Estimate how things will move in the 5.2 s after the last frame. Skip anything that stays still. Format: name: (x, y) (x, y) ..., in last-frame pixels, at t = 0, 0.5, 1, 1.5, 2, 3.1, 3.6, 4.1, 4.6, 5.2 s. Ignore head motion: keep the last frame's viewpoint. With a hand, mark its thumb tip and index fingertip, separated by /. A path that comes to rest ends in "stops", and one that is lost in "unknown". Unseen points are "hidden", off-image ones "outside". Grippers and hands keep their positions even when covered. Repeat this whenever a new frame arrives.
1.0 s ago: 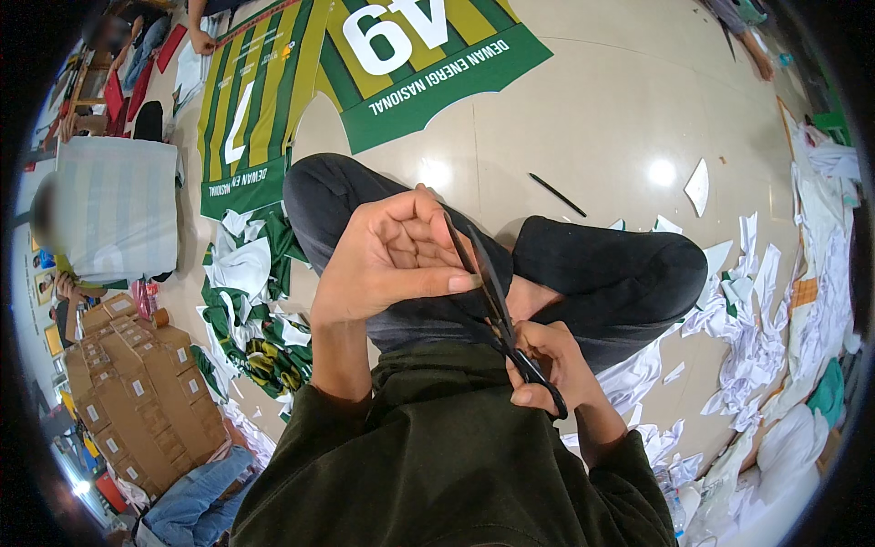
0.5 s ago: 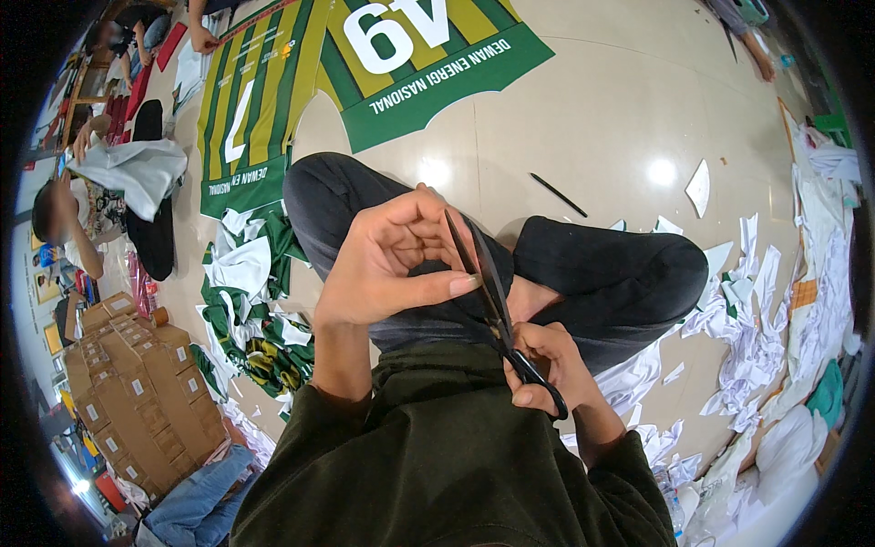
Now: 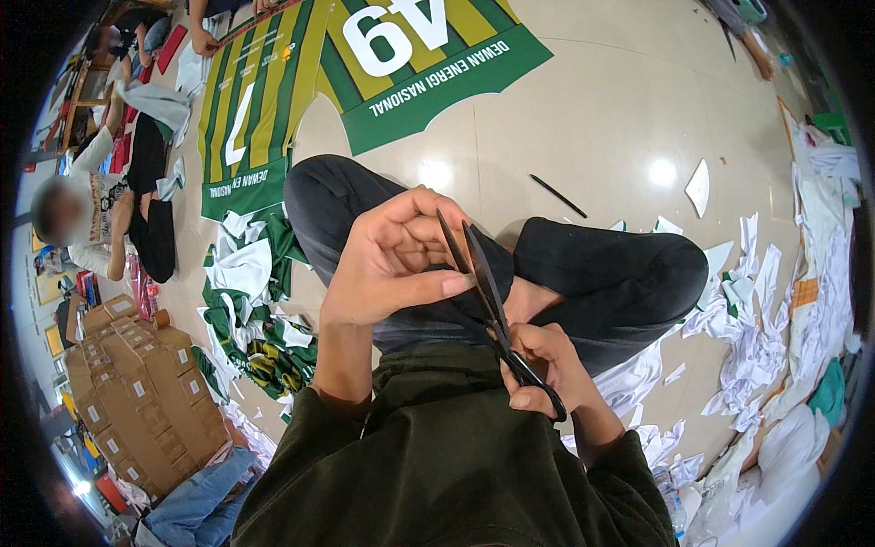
left hand: (458, 286)/(459, 214) (459, 285)/(459, 223) (452, 291)/(458, 230) (450, 289)/(452, 226) (450, 289)/(449, 226) (449, 293)/(455, 232) (447, 287)/(446, 225) (463, 260)/(453, 210) (464, 269)/(451, 221) (453, 276)/(439, 221)

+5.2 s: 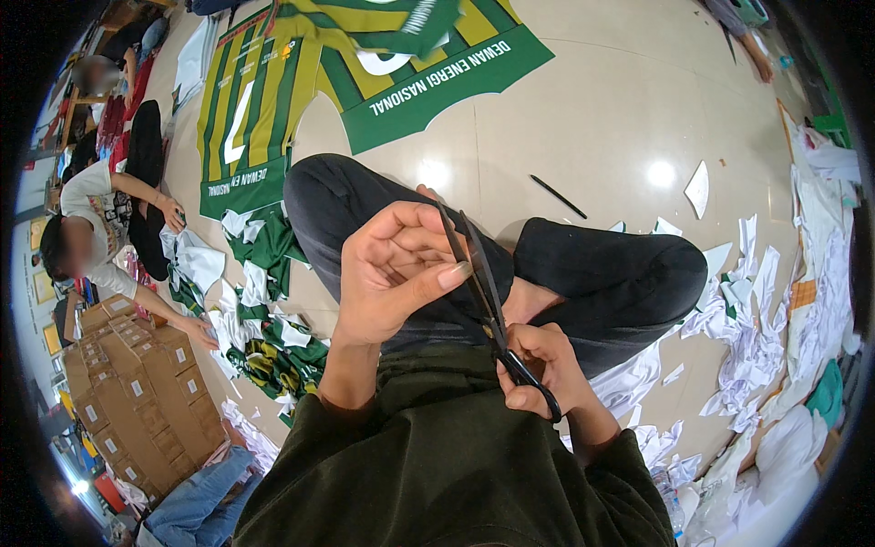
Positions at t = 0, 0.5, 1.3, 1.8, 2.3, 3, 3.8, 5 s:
left hand: (454, 278)/(440, 223) (455, 278)/(441, 223) (452, 271)/(439, 221) (450, 280)/(447, 231) (444, 282)/(442, 231) (443, 285)/(442, 231) (445, 279)/(441, 230) (436, 288)/(443, 239)

